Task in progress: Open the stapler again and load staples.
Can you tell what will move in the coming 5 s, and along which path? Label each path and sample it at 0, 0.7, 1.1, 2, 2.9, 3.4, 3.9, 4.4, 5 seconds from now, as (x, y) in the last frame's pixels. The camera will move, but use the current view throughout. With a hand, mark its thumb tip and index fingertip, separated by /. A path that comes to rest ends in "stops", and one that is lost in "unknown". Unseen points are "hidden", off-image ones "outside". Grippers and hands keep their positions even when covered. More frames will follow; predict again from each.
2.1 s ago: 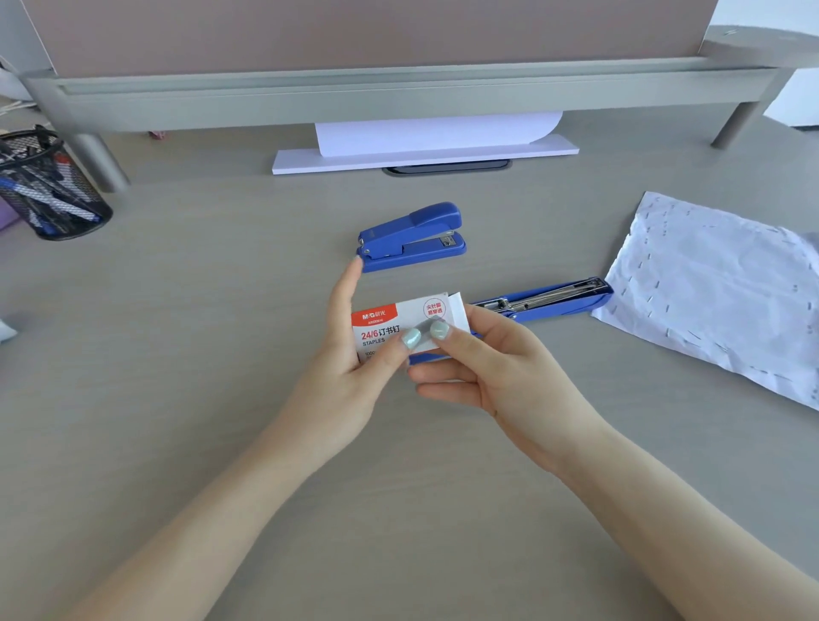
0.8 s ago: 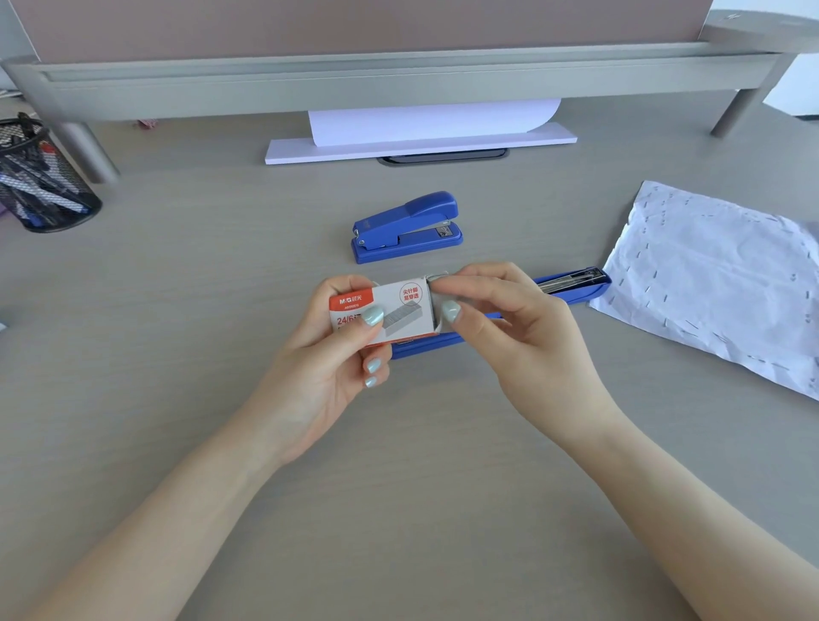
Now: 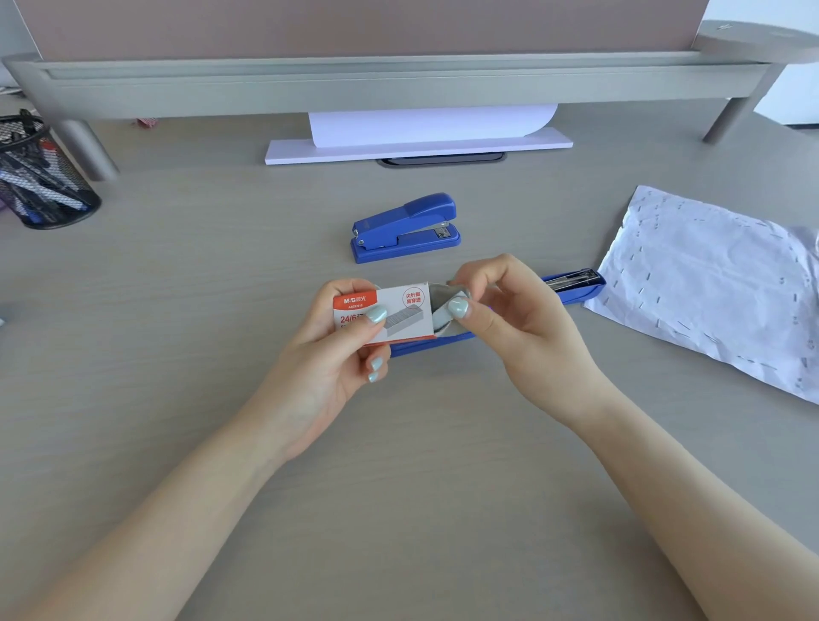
red and white staple box: (383, 315) (390, 316) (398, 322) (386, 315) (297, 287) stops
blue stapler: (448, 337) (448, 337) (448, 337) (448, 337) (448, 337) (448, 337) (448, 337) (436, 324) (421, 330)
strip of metal staples: (445, 314) (482, 333) (483, 330) (484, 325) (452, 309) (435, 300) (429, 304) (422, 308) hidden
left hand: (386, 317)/(385, 300) (392, 317)/(388, 302) (414, 327)/(397, 309) (385, 310)/(378, 294) (483, 326)/(465, 321) (430, 300)/(445, 288) (411, 322)/(403, 292) (405, 323)/(400, 312) (403, 323)/(404, 285)
right hand: (450, 304)/(469, 309) (453, 302)/(454, 304) (446, 306)/(450, 300) (432, 307)/(427, 278) (504, 257)/(443, 235) (456, 292)/(458, 264) (450, 301)/(436, 301) (442, 302)/(426, 299) (427, 315)/(400, 315)

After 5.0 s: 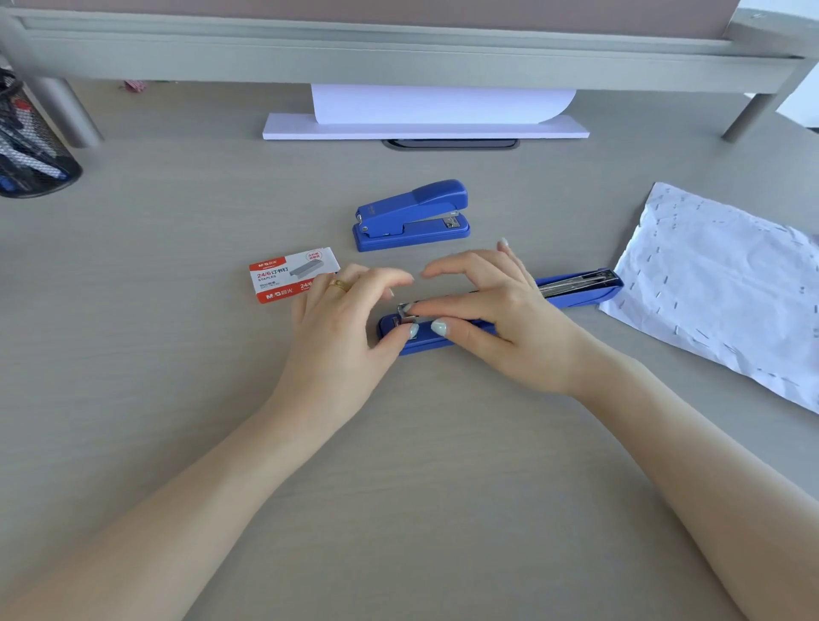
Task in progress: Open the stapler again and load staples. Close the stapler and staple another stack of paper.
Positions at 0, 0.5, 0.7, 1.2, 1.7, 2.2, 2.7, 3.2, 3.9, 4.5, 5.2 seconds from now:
blue stapler: (433, 333) (478, 324) (479, 326) (477, 329) (434, 317) (444, 314) (486, 320) (571, 330) (517, 322) (519, 316) (516, 314)
crumpled white paper stack with staples: (727, 288) (727, 288) (727, 288) (727, 288) (727, 288) (727, 288) (727, 288) (757, 281) (713, 298) (717, 306) (710, 323)
left hand: (408, 319)/(411, 279) (414, 314)/(430, 309) (409, 316)/(418, 311) (406, 314)/(399, 258) (409, 317)/(399, 262) (414, 327)/(420, 269) (473, 345)/(482, 288) (579, 355)/(594, 279) (507, 316)/(481, 315) (510, 311)/(478, 307) (512, 311)/(480, 308)
right hand: (435, 314)/(405, 311) (567, 296)/(571, 259) (571, 301)/(584, 288) (527, 215)/(539, 194) (419, 307)/(396, 269) (473, 287)/(447, 264) (605, 276)/(578, 258) (681, 339)/(694, 324) (628, 333)/(620, 357) (616, 341)/(610, 366) (584, 355)/(578, 339)

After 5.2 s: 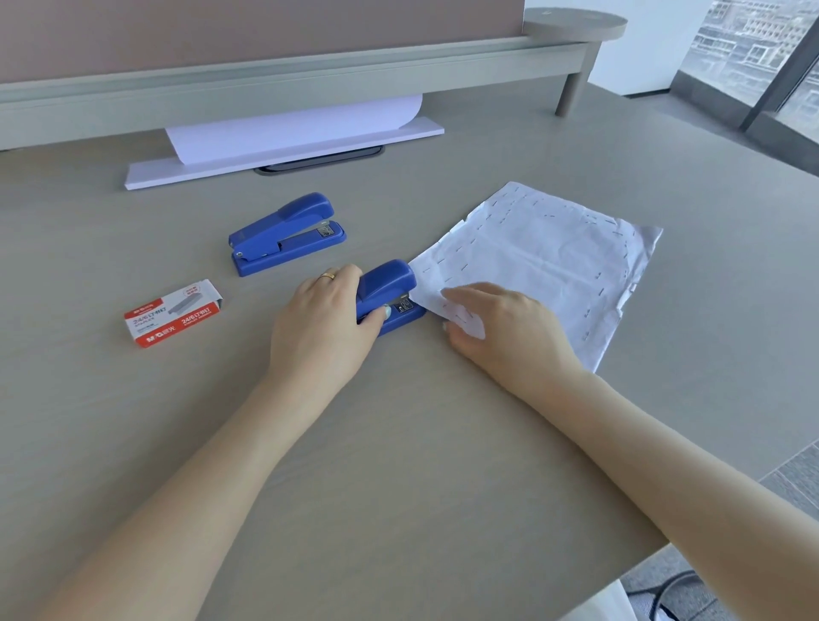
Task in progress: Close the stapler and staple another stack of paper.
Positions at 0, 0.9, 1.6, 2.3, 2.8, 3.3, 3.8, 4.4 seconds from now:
blue stapler: (380, 297) (380, 298) (372, 306) (385, 309) (390, 307) (371, 303) (370, 295) (302, 304)
crumpled white paper stack with staples: (544, 266) (542, 267) (525, 271) (527, 269) (527, 269) (527, 269) (525, 264) (491, 276)
left hand: (382, 295)/(352, 299) (381, 296)/(353, 298) (363, 228)/(352, 243) (346, 263)/(351, 272) (359, 264)/(368, 265) (355, 226)/(354, 248) (383, 280)/(352, 280) (472, 230)/(454, 198)
right hand: (453, 318)/(449, 306) (464, 317)/(425, 303) (445, 324)/(420, 325) (401, 256)/(372, 250) (411, 263)/(382, 255) (411, 215)/(392, 201) (427, 313)/(413, 305) (511, 261)/(492, 263)

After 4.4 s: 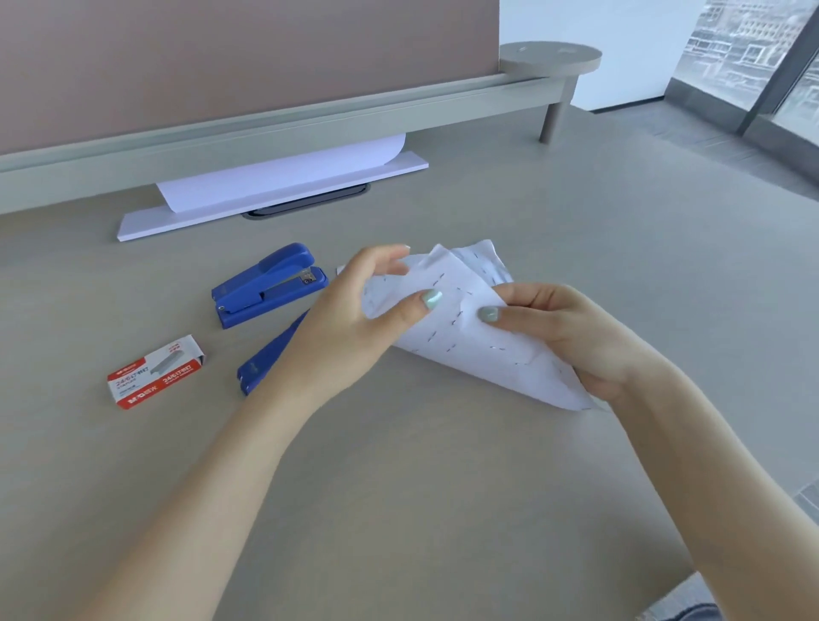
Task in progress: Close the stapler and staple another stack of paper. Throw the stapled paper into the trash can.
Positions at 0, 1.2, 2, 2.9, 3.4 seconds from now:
crumpled white paper stack with staples: (467, 323) (503, 273) outside outside outside
left hand: (434, 294)/(420, 257) (456, 289)/(469, 287) outside outside outside
right hand: (478, 318)/(458, 322) (585, 300)/(706, 218) outside outside outside

